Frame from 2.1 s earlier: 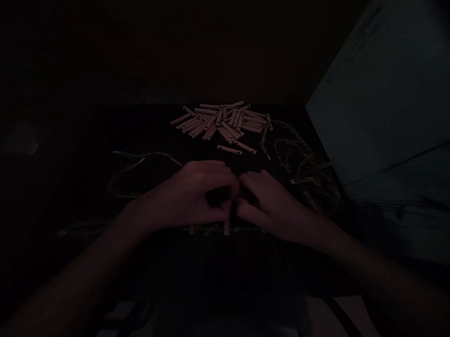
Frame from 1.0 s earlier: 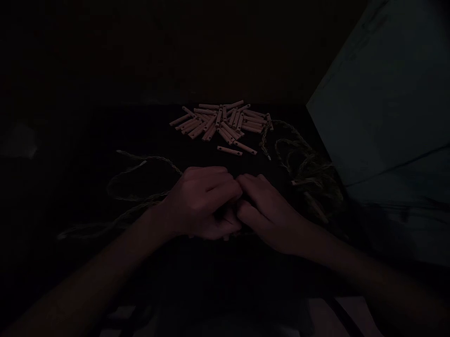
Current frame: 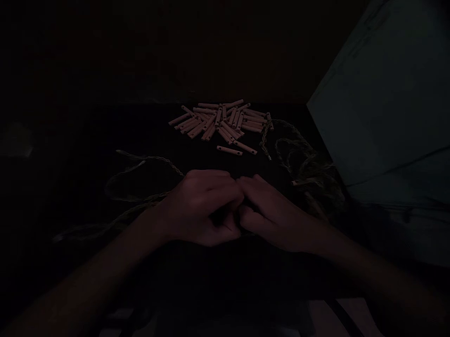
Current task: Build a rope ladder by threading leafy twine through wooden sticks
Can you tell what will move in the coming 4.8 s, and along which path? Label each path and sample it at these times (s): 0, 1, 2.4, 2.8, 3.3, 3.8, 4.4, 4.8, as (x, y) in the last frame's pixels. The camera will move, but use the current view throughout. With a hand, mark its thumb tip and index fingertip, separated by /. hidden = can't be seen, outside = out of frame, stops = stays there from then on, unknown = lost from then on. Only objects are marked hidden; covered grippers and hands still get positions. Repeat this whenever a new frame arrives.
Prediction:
leafy twine: (238, 208) (238, 205) (236, 200) (231, 190) (235, 199) (236, 200) (235, 192) (239, 201)
left hand: (231, 210)/(236, 216) (226, 207)/(235, 212) (236, 208)/(235, 208) (226, 197)/(225, 199) (222, 202)/(231, 206) (232, 207)/(230, 210) (224, 199)/(230, 203) (225, 205)/(233, 209)
right hand: (237, 209)/(241, 213) (243, 209)/(248, 211) (236, 203)/(241, 210) (230, 192)/(233, 198) (238, 204)/(237, 203) (234, 201)/(238, 207) (237, 197)/(239, 198) (244, 204)/(253, 206)

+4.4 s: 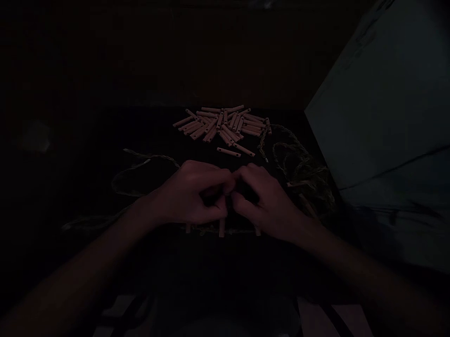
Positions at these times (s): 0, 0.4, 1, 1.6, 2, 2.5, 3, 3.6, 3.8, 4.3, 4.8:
leafy twine: (231, 190) (234, 198) (234, 198) (232, 182) (233, 177) (232, 179) (233, 179) (233, 182) (231, 182) (230, 177) (232, 176)
left hand: (221, 196)/(225, 200) (221, 202)/(229, 206) (232, 204)/(227, 205) (228, 192)/(229, 181) (230, 183)/(228, 184) (230, 182)/(220, 194) (231, 179)/(219, 194) (240, 178)/(215, 194) (239, 177)/(211, 192) (235, 173)/(210, 190) (236, 169)/(208, 187)
right hand: (233, 195)/(234, 196) (239, 201)/(247, 203) (235, 202)/(247, 204) (240, 186)/(240, 188) (236, 185)/(231, 164) (233, 185)/(230, 178) (234, 185)/(231, 179) (228, 186)/(229, 192) (228, 188)/(226, 194) (227, 184)/(222, 187) (232, 184)/(227, 176)

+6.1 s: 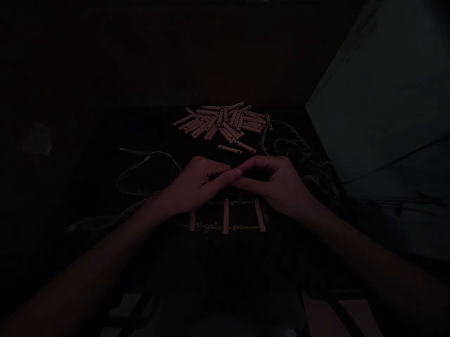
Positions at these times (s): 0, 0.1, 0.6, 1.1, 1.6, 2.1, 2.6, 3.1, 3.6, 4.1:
left hand: (242, 174)/(225, 192) (242, 172)/(231, 191) (241, 171)/(231, 191) (240, 174)/(225, 192) (238, 171)/(223, 190) (238, 172)/(219, 190) (230, 176)/(223, 187) (228, 178)/(219, 189) (227, 179)/(217, 190) (233, 180)/(236, 173)

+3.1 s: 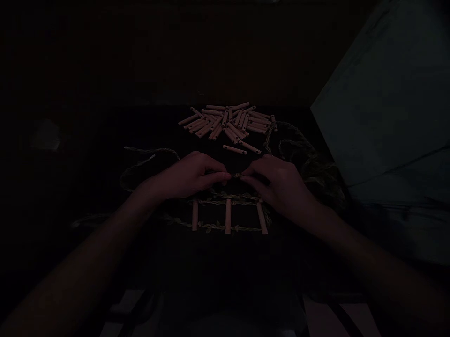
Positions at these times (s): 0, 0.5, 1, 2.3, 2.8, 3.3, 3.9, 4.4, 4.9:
left hand: (233, 178)/(224, 189) (232, 179)/(222, 190) (237, 180)/(241, 173) (233, 179)/(232, 178) (231, 178)/(232, 180) (233, 181)/(232, 185) (232, 181)/(231, 185) (237, 180)/(230, 188) (236, 184)/(228, 187)
right hand: (244, 178)/(245, 182) (243, 179)/(245, 182) (242, 180)/(240, 179) (240, 179)/(238, 179) (236, 183)/(237, 175) (236, 182)/(235, 181) (236, 183)/(237, 183) (234, 186)/(239, 180) (237, 185)/(240, 180)

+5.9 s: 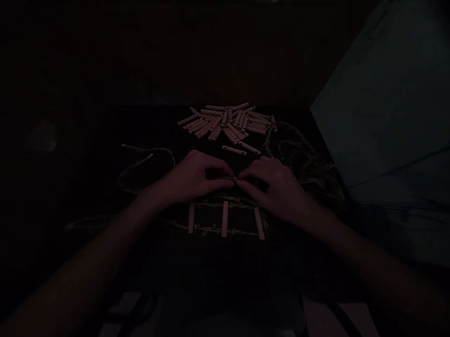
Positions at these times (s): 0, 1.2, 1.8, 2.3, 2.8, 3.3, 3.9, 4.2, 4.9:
wooden stick with holes: hidden hidden hidden hidden (256, 192) (253, 184) (253, 187) (254, 187) (255, 190)
left hand: (235, 184)/(235, 181) (234, 186)/(233, 183) (233, 185)/(230, 186) (229, 183)/(225, 187) (227, 178)/(232, 174) (233, 194)/(237, 187) (232, 199)/(238, 197) (231, 199)/(238, 199) (235, 210)/(237, 197)
right hand: (238, 183)/(240, 184) (237, 184)/(238, 185) (237, 185)/(238, 185) (238, 184)/(240, 185) (251, 179)/(246, 176) (248, 182)/(249, 174) (247, 185)/(250, 178) (247, 188)/(251, 179) (250, 213)/(255, 202)

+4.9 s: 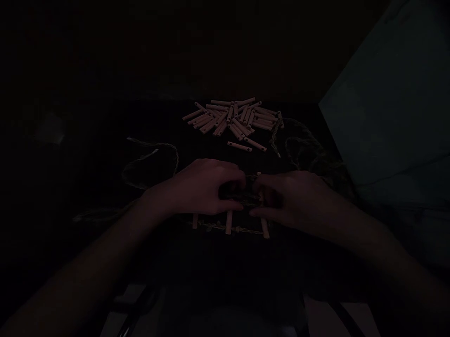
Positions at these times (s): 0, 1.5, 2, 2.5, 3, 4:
leafy twine: (249, 176) (247, 173) (245, 174) (243, 174) (241, 175) (239, 176)
left hand: (239, 206)/(241, 193) (234, 190)/(241, 191) (229, 193)/(234, 194) (227, 193)/(232, 195) (222, 196)/(224, 197) (218, 194)/(218, 197)

